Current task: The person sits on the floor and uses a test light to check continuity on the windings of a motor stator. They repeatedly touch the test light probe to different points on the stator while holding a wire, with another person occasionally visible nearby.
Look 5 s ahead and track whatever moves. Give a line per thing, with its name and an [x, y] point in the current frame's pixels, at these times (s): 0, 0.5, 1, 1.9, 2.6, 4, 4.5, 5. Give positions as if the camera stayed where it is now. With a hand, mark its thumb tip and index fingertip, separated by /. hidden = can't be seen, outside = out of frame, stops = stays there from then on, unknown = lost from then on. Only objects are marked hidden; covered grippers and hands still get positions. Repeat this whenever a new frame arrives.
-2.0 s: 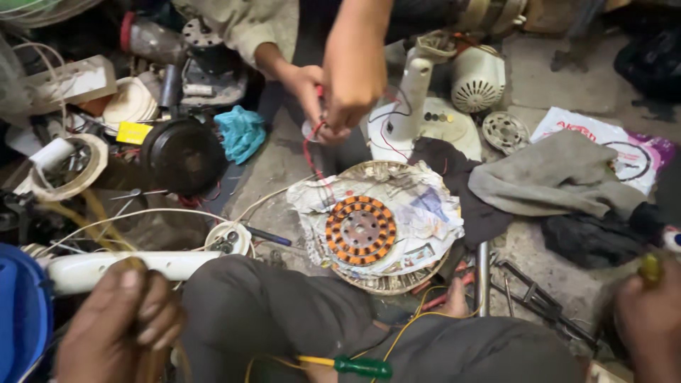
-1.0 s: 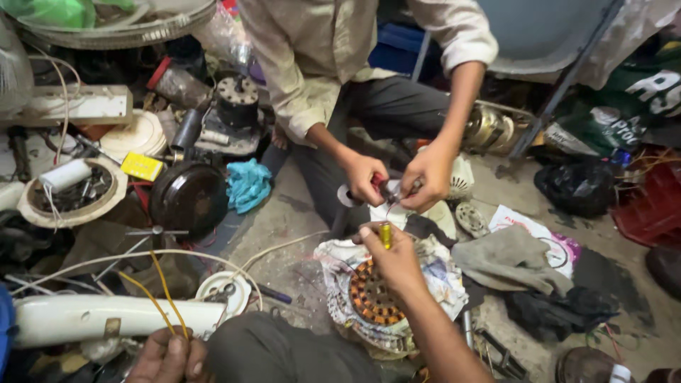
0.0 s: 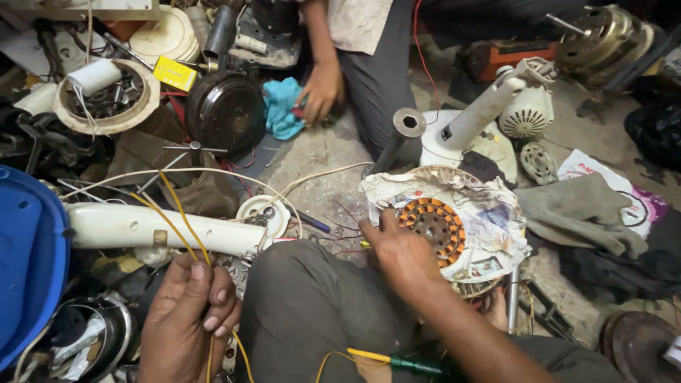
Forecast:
yellow tester screwdriver: [366, 244] [374, 260] [496, 228] [548, 259] [456, 212] [429, 324] [525, 301] [539, 294]
yellow test lead wire: [183, 240] [190, 243] [196, 246] [217, 235] [238, 230] [384, 300] [362, 273] [337, 244]
yellow test lead wire: [199, 240] [205, 243] [209, 245] [230, 236] [252, 233] [403, 304] [494, 330] [512, 271]
red and black stator lead wires: [346, 226] [357, 228] [461, 195] [456, 208] [449, 191] [477, 226] stops
left hand: [197, 269]/[208, 255] [205, 274]/[216, 259] [206, 271]/[218, 252] [225, 264]/[240, 248] [247, 269]/[261, 252] [394, 321]/[393, 324] [348, 275]/[349, 276] [327, 263]/[329, 243]
right hand: [382, 251]/[368, 221] [386, 259]/[377, 242] [487, 225]/[487, 208] [517, 249]/[530, 233] [439, 213]/[452, 207] [412, 320]/[399, 311] [506, 285]/[500, 279] [516, 274]/[515, 272]

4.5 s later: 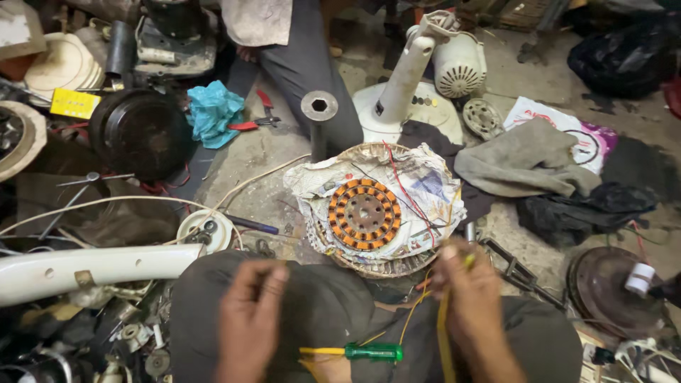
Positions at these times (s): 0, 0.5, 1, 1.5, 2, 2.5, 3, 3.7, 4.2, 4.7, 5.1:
yellow tester screwdriver: [468, 262] [485, 252] [445, 240] [441, 243] [442, 238] [438, 237] [438, 235] [438, 234] [440, 231] stops
yellow test lead wire: [299, 268] [265, 244] [257, 251] [259, 247] [285, 252] [309, 262] [308, 262] [303, 258] [315, 258] [310, 251] [310, 251]
yellow test lead wire: [443, 298] [456, 234] [422, 233] [419, 236] [419, 232] [416, 231] [417, 230] stops
left hand: [281, 273]/[284, 274] [256, 265]/[255, 245] [248, 274]/[249, 252] [248, 275]/[249, 252] [269, 279]/[275, 256] [297, 302]/[302, 266] [295, 299]/[299, 266] [294, 293]/[294, 260] [303, 292]/[307, 263] [301, 283]/[302, 255] [301, 279]/[301, 256]
right hand: [447, 250]/[443, 244] [460, 236]/[460, 234] [427, 236]/[433, 234] [421, 238]/[427, 234] [420, 239]/[428, 231] [420, 235]/[427, 228] [420, 235]/[426, 227] [419, 236]/[427, 229] [422, 232]/[431, 222] stops

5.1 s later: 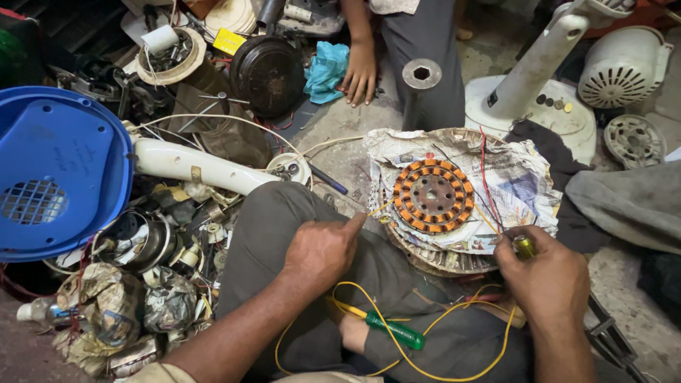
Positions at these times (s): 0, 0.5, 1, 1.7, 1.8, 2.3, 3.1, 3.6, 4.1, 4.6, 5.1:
yellow tester screwdriver: [524, 247] [524, 247] [515, 250] [505, 251] [504, 252] [506, 251] [407, 287] [534, 238] [519, 237] [504, 230] [502, 230]
yellow test lead wire: [369, 214] [370, 214] [370, 215] [369, 216] [370, 215] [371, 215] [382, 241] [259, 163] [247, 164] stops
yellow test lead wire: [497, 233] [499, 229] [494, 231] [491, 231] [490, 232] [492, 231] [386, 249] [262, 164] [251, 165] stops
left hand: [352, 237]/[359, 216] [350, 239]/[360, 216] [349, 240]/[360, 217] [349, 239]/[360, 216] [350, 239]/[360, 216] [350, 238]/[360, 214] [377, 253]/[387, 258] [256, 175]/[261, 181] [245, 177]/[250, 181] stops
right hand: [500, 241]/[514, 233] [502, 236]/[513, 233] [497, 242]/[506, 235] [492, 245]/[499, 235] [492, 246]/[500, 236] [495, 244]/[502, 234] [386, 266]/[393, 264] [574, 223]/[544, 234] [480, 229]/[488, 226] [463, 233]/[470, 229] [461, 232]/[466, 229]

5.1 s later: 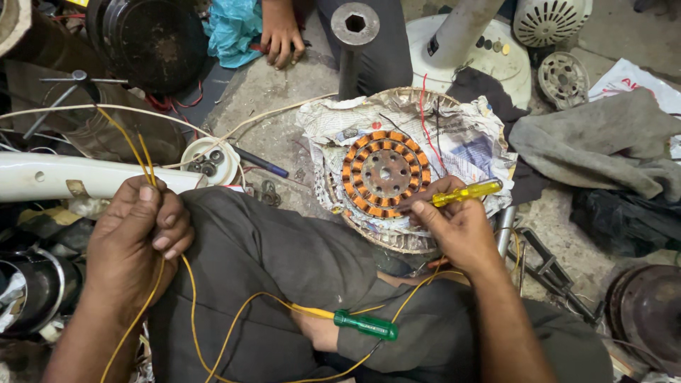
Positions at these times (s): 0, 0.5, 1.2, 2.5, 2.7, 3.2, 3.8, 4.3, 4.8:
yellow tester screwdriver: [458, 196] [456, 198] [458, 198] [452, 197] [454, 195] [449, 198] [370, 273] [520, 267] [501, 244]
yellow test lead wire: [145, 172] [144, 171] [146, 169] [145, 169] [145, 168] [143, 167] [318, 228] [297, 208] [306, 203]
yellow test lead wire: [151, 172] [152, 171] [154, 169] [152, 169] [153, 168] [150, 167] [322, 228] [479, 232] [462, 225]
left hand: [147, 187]/[156, 193] [144, 188]/[155, 192] [149, 187]/[158, 190] [147, 187]/[158, 190] [145, 187]/[155, 189] [145, 185]/[154, 194] [316, 249]/[329, 235] [285, 229]/[286, 217] [296, 221]/[289, 221]
right hand: [416, 203]/[421, 198] [411, 206]/[417, 199] [412, 205]/[421, 196] [406, 206]/[417, 199] [407, 204]/[417, 198] [403, 206]/[414, 199] [338, 278]/[336, 267] [483, 245]/[483, 251] [467, 240]/[471, 237]

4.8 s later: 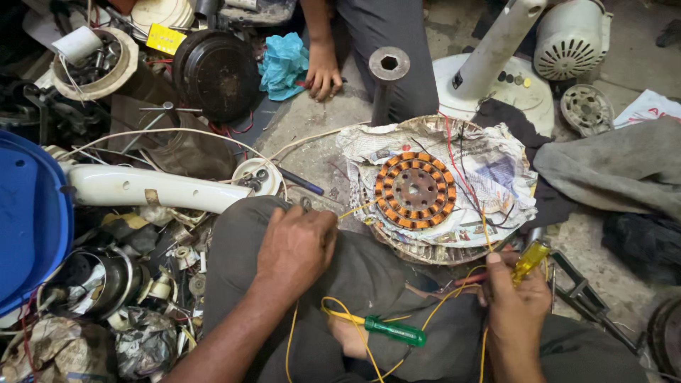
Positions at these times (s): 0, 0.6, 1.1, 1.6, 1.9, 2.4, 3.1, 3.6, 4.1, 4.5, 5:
yellow tester screwdriver: [528, 263] [465, 269] [459, 274] [452, 273] [451, 271] [449, 268] [450, 268] [450, 268] stops
yellow test lead wire: [342, 216] [341, 217] [341, 219] [341, 218] [341, 218] [367, 233] [357, 235] [359, 242] [363, 248] [363, 249] [340, 218]
yellow test lead wire: [488, 244] [454, 251] [453, 254] [446, 251] stops
left hand: [332, 232]/[326, 232] [330, 231]/[324, 231] [332, 234]/[324, 234] [332, 232]/[325, 234] [333, 231]/[326, 232] [356, 248]/[353, 242] [348, 251]/[342, 249] [349, 258]/[343, 253] [352, 264]/[345, 261] [350, 265]/[348, 252] [344, 234]/[339, 223]
right hand: [494, 258]/[498, 256] [453, 263]/[467, 258] [447, 266]/[462, 259] stops

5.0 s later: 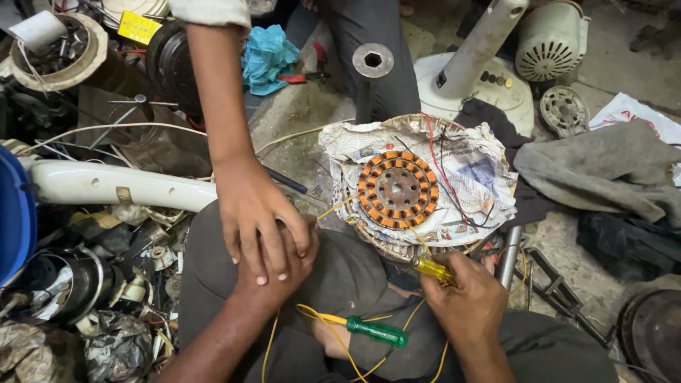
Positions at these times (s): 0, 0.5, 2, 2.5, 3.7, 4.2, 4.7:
yellow tester screwdriver: [435, 270] [434, 269] [436, 269] [434, 268] [543, 233] [570, 242] [557, 242]
yellow test lead wire: [427, 249] [425, 246] [424, 244] [428, 246] [492, 240] [520, 230] [498, 227]
left hand: [326, 234]/[321, 222] [325, 234]/[321, 223] [320, 236]/[315, 231] [320, 238]/[315, 232] [320, 240]/[315, 228] [321, 242]/[314, 238] [320, 242]/[313, 239]
right hand: [425, 267]/[439, 258] [425, 268]/[439, 258] [425, 266]/[439, 258] [425, 268]/[440, 257] [514, 248]/[490, 227] [532, 255]/[526, 227] [527, 264]/[503, 227]

